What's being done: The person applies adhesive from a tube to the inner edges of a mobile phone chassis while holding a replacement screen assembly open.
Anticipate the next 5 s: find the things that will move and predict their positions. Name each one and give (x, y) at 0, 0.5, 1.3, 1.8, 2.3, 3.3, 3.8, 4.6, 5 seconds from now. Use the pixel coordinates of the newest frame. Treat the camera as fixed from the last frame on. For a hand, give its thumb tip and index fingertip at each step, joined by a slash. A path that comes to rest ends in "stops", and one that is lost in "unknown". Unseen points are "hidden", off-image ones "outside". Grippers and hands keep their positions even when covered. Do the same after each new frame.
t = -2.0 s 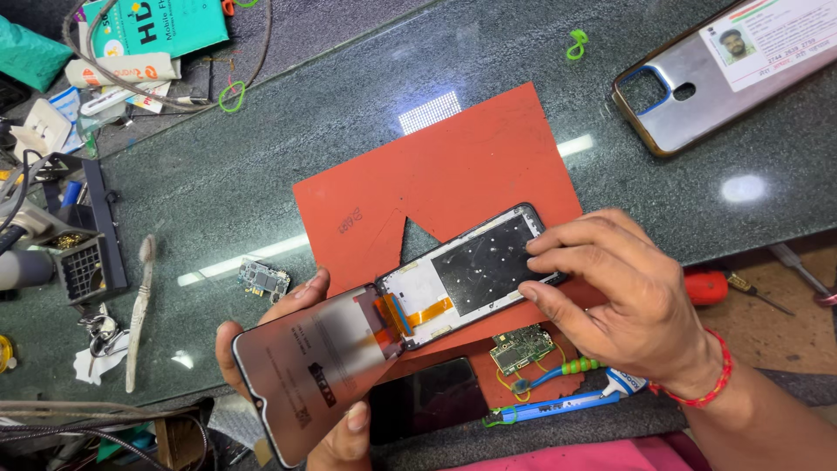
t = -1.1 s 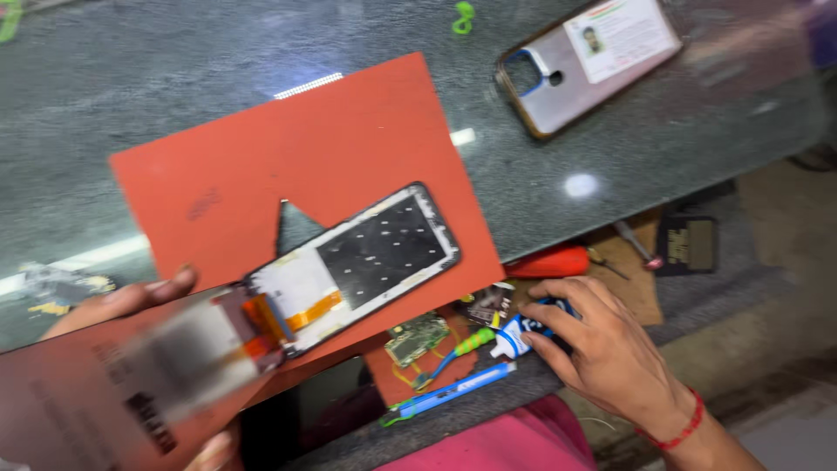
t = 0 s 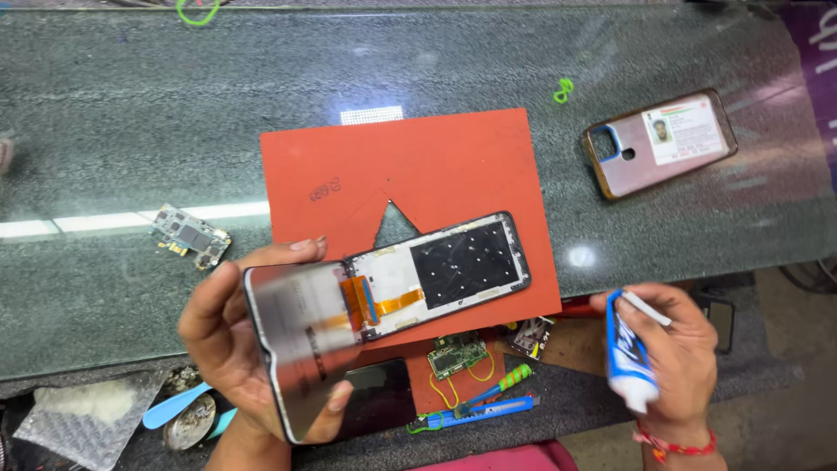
blue and white glue tube: (628, 351) (626, 401) (515, 378) stops
right hand: (628, 307)/(627, 292) (606, 348)/(585, 327) (499, 264)/(504, 243) (441, 237)/(445, 224) (445, 234)/(453, 223) (468, 237)/(456, 229) (454, 246)/(454, 231) (496, 195)/(489, 190) (460, 246)/(446, 235)

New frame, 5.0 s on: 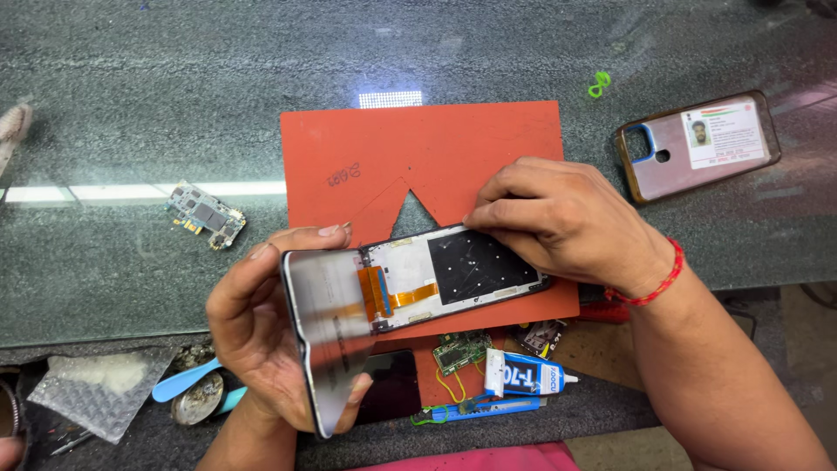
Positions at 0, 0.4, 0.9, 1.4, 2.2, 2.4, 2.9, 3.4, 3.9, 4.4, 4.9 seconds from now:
phone screen assembly: (330, 334) (331, 329) (332, 331) (328, 320) (330, 308) (329, 310) (327, 309) (323, 312) (329, 313) (332, 316) (338, 317)
left hand: (372, 369)/(263, 252) (373, 371)/(264, 250) (376, 366)/(269, 247) (371, 358)/(262, 255) (379, 350)/(263, 242) (376, 343)/(268, 244) (369, 343)/(267, 243) (365, 347)/(262, 242) (373, 348)/(273, 250) (373, 351)/(270, 242) (380, 355)/(275, 239)
right hand: (488, 233)/(476, 220) (499, 238)/(479, 221) (473, 228)/(474, 217) (567, 220)/(555, 205) (572, 280)/(562, 264) (571, 284)/(561, 266) (548, 231)/(543, 214) (553, 231)/(546, 218) (543, 230)/(548, 224) (535, 217)/(552, 218) (612, 208)/(611, 230)

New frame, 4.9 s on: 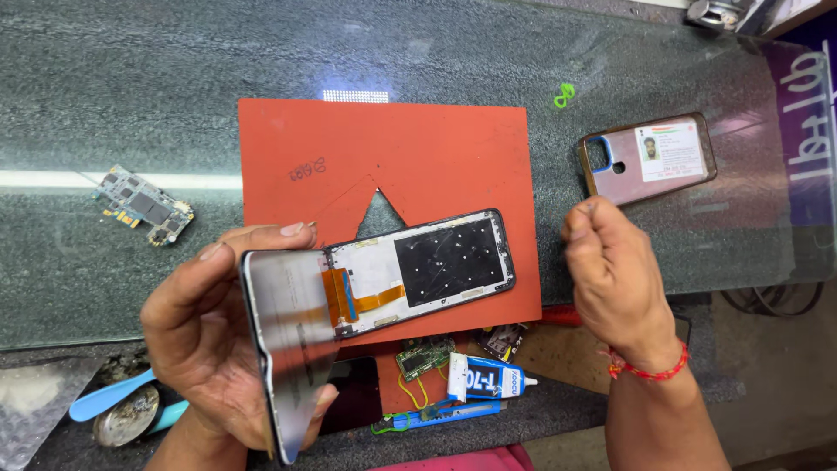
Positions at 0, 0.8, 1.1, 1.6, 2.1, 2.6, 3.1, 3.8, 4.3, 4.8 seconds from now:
phone screen assembly: (292, 344) (273, 337) (265, 342) (283, 356) (298, 360) (296, 350) (291, 356) (284, 359) (172, 343) (260, 301)
left hand: (339, 383)/(216, 256) (331, 374)/(203, 264) (328, 372)/(201, 266) (324, 408)/(191, 277) (311, 415)/(202, 276) (318, 407)/(209, 280) (327, 404)/(210, 273) (328, 405)/(195, 278) (339, 400)/(232, 259) (367, 378)/(279, 248)
right hand: (571, 222)/(569, 242) (555, 296)/(561, 275) (501, 305)/(492, 286) (468, 307)/(470, 297) (417, 341)/(396, 319) (402, 348)/(377, 326) (394, 347)/(362, 332) (452, 328)/(451, 315) (378, 346)/(354, 328) (361, 328)/(367, 319)

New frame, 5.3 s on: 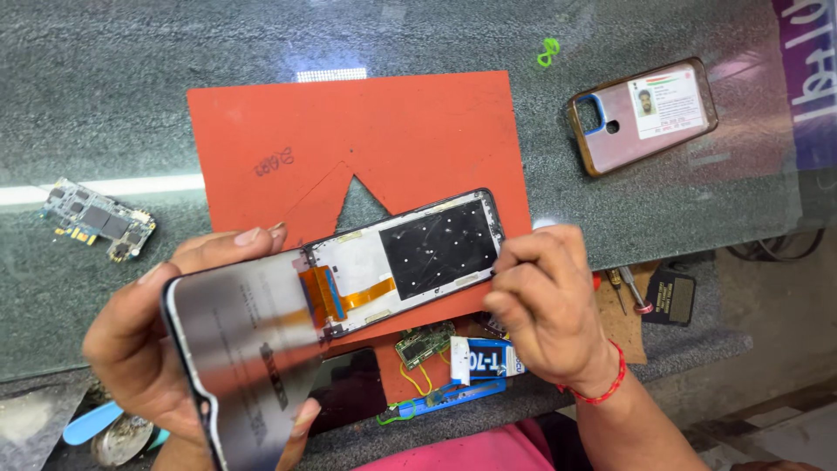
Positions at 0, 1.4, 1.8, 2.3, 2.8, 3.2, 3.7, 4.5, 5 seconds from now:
phone screen assembly: (249, 360) (239, 356) (223, 370) (230, 366) (240, 371) (243, 362) (239, 361) stops
left hand: (327, 383)/(175, 285) (294, 394)/(146, 281) (283, 423)/(106, 289) (280, 418)/(121, 286) (269, 423)/(132, 282) (275, 413)/(137, 279) (272, 409)/(132, 273) (274, 402)/(125, 274) (279, 407)/(126, 276)
right hand: (481, 293)/(496, 290) (495, 288)/(475, 273) (443, 214)/(437, 195) (403, 213)/(403, 208) (402, 217)/(404, 208) (408, 215)/(400, 205) (416, 209)/(406, 201) (421, 220)/(384, 210) (441, 203)/(435, 192)

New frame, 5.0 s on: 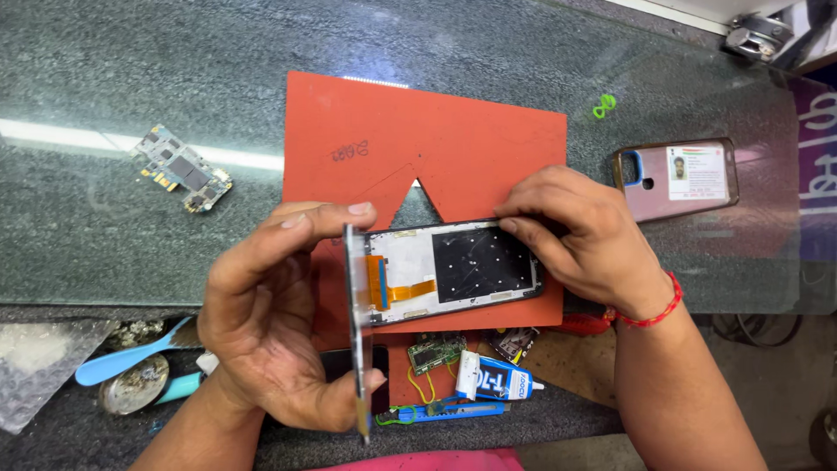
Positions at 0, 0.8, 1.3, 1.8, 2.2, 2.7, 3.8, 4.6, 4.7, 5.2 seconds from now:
phone screen assembly: (358, 324) (367, 324) (357, 326) (360, 325) (361, 324) (362, 323) (349, 320) (341, 326) (330, 325) (351, 341)
blue and white glue tube: (496, 379) (496, 379) (496, 379) (496, 379) (496, 379) (496, 379) (496, 379) (563, 385) (592, 346) (643, 283)
left hand: (377, 375)/(294, 227) (376, 376)/(299, 232) (378, 377)/(297, 231) (385, 379)/(296, 230) (390, 368)/(298, 224) (394, 372)/(300, 223) (394, 362)/(303, 230) (379, 381)/(282, 235) (378, 374)/(277, 238) (383, 384)/(284, 240)
right hand: (510, 224)/(509, 213) (487, 230)/(484, 221) (480, 231)/(478, 219) (510, 219)/(511, 215) (516, 219)/(522, 215) (545, 247)/(545, 238) (547, 393)/(571, 382) (601, 371)/(570, 357) (630, 323)/(660, 307) (672, 277)/(684, 282)

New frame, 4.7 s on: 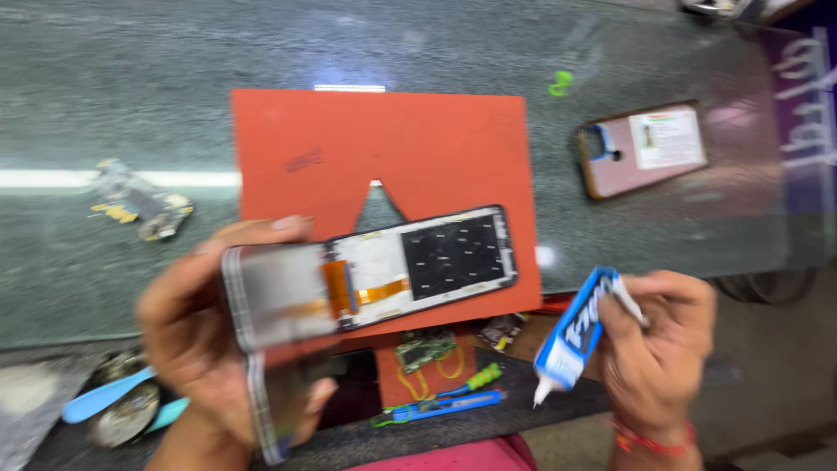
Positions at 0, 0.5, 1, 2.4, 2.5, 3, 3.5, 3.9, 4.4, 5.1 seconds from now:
phone screen assembly: (280, 340) (302, 353) (295, 355) (286, 336) (291, 335) (278, 327) (294, 344) (287, 352) (301, 356) (304, 353)
blue and white glue tube: (578, 330) (625, 262) (607, 241) (607, 241) (607, 241) (609, 238) (614, 282) (614, 277) (477, 266) (394, 244)
left hand: (336, 382)/(216, 261) (344, 391)/(219, 263) (352, 393)/(208, 272) (343, 386)/(194, 263) (340, 375)/(209, 262) (343, 361)/(203, 257) (341, 381)/(207, 262) (335, 387)/(197, 267) (337, 404)/(212, 275) (339, 403)/(220, 279)
right hand: (613, 304)/(640, 286) (652, 254)/(663, 258) (373, 243)/(372, 219) (483, 139)/(511, 62) (575, 166)/(594, 118) (621, 235)/(647, 209) (630, 252)/(625, 219) (628, 232)/(596, 201) (510, 243)/(502, 223) (416, 260)/(407, 239)

